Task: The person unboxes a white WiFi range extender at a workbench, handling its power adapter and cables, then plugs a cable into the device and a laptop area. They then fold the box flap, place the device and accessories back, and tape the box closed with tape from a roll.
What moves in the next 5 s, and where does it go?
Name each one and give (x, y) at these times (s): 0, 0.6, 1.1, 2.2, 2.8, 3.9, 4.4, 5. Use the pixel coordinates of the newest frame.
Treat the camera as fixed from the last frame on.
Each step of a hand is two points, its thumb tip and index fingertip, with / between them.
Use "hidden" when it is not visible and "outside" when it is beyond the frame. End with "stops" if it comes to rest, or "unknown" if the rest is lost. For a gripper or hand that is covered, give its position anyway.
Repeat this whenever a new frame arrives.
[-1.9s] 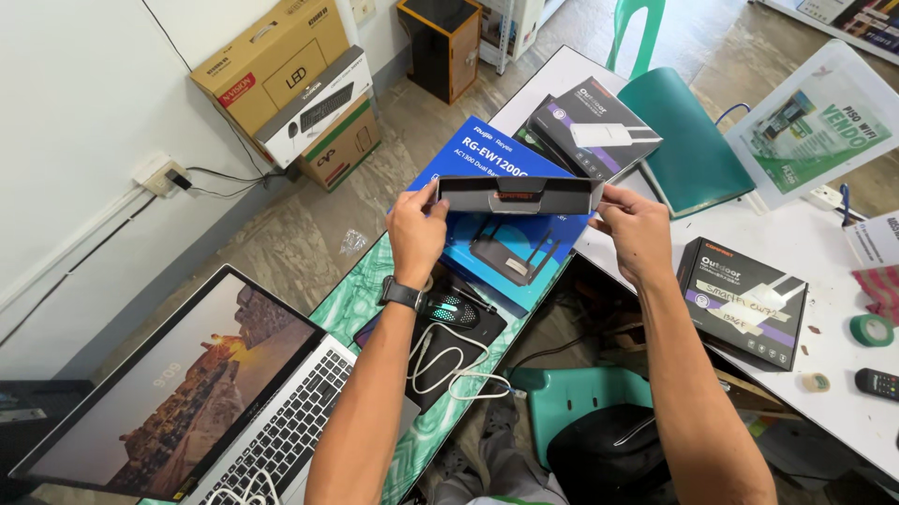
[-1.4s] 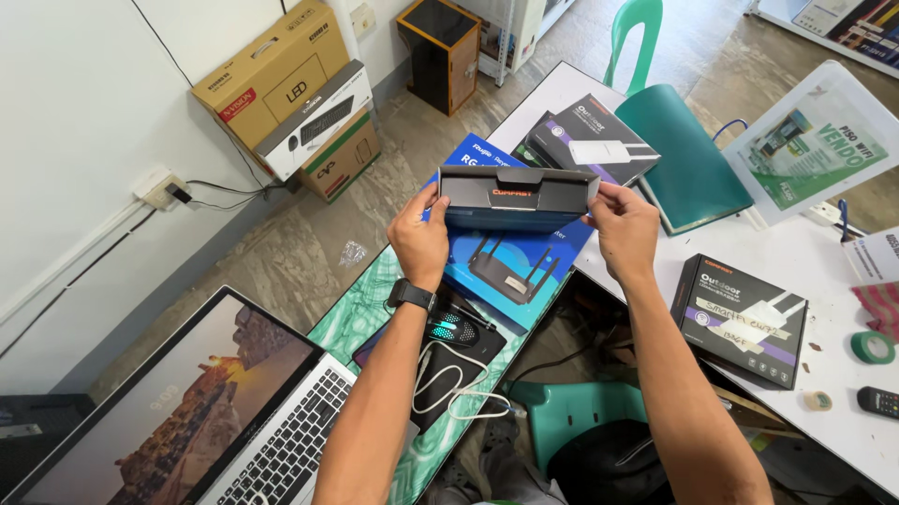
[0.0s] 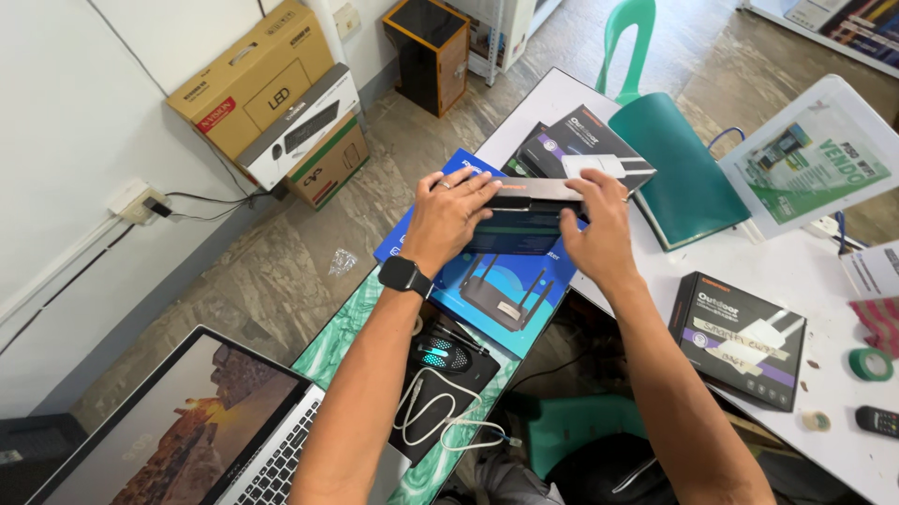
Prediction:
black Comfast box with green stripe: (523, 213) (505, 211) (509, 212) (526, 220) (509, 260) (497, 263) stops
roll of cream masking tape: (416, 325) (416, 325) (416, 325) (416, 325) (416, 325) (409, 328) (403, 354) (408, 365)
left hand: (486, 213)/(495, 184) (489, 206)/(495, 188) (488, 205)/(498, 192) (482, 247)/(491, 200) (454, 264)/(452, 235) (411, 331)/(411, 324) (418, 352)/(414, 340) (421, 357)/(422, 347)
right hand: (567, 213)/(569, 186) (521, 206)/(520, 195) (521, 208)/(518, 201) (537, 230)/(569, 177) (557, 299)/(563, 275) (469, 337)/(466, 331) (433, 350)/(430, 333) (440, 345)/(442, 343)

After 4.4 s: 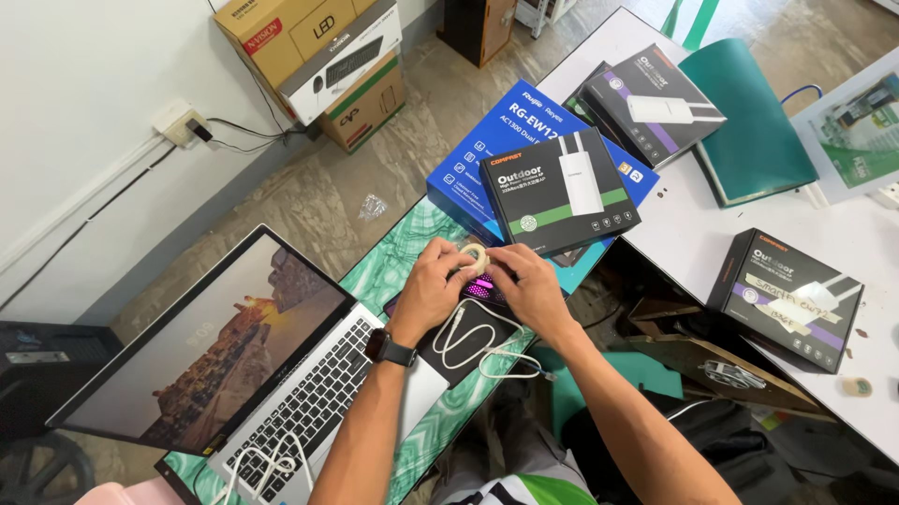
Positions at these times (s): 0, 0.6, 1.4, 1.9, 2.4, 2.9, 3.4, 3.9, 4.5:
roll of cream masking tape: (473, 258) (483, 265) (479, 259) (483, 271) (481, 272) (489, 272) (477, 285) (467, 298) (467, 299)
left hand: (475, 271)/(471, 260) (482, 271)/(483, 262) (481, 270)/(483, 258) (482, 283)/(488, 268) (486, 282)/(475, 272) (499, 282)/(486, 268) (492, 277)/(484, 273) (494, 290)/(476, 284) (487, 297)/(476, 294)
right hand: (491, 269)/(489, 252) (501, 262)/(503, 261) (500, 261)/(500, 255) (500, 266)/(506, 264) (506, 263)/(509, 260) (507, 253)/(503, 249) (517, 246)/(517, 253) (540, 235)/(535, 245) (545, 245)/(542, 252)

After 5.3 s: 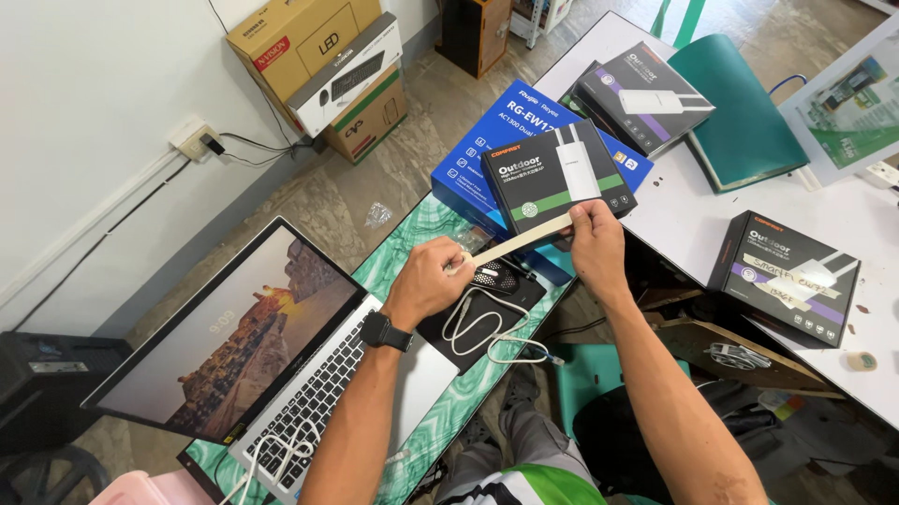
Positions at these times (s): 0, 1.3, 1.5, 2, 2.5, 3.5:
roll of cream masking tape: (454, 262) (443, 251) (445, 249) (416, 277) (421, 278) (431, 279)
strip of cream masking tape: (521, 240) (521, 224) (520, 225) (597, 228) (560, 224) (571, 171)
left hand: (471, 260)/(450, 268) (455, 241)/(447, 246) (451, 237)/(447, 252) (427, 273)/(417, 272) (480, 249)/(462, 245) (528, 187)/(529, 181)
right hand: (575, 206)/(569, 219) (591, 198)/(588, 208) (590, 202)/(587, 212) (630, 180)/(628, 192) (600, 191)/(599, 192) (615, 153)/(616, 156)

